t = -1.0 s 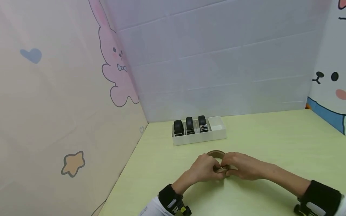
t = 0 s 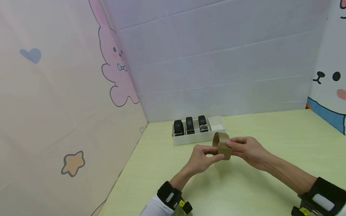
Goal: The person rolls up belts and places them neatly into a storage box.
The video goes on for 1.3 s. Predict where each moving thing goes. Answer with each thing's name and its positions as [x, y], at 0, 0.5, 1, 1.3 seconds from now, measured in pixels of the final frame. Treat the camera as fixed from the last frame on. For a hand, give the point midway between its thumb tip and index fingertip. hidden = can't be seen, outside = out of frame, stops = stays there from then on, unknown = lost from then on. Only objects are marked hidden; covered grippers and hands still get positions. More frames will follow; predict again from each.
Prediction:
rolled tan belt: [222, 146] [225, 144] [223, 124] [218, 114]
left hand: [223, 155] [223, 144] [219, 124] [217, 116]
right hand: [224, 144] [226, 141] [223, 124] [220, 118]

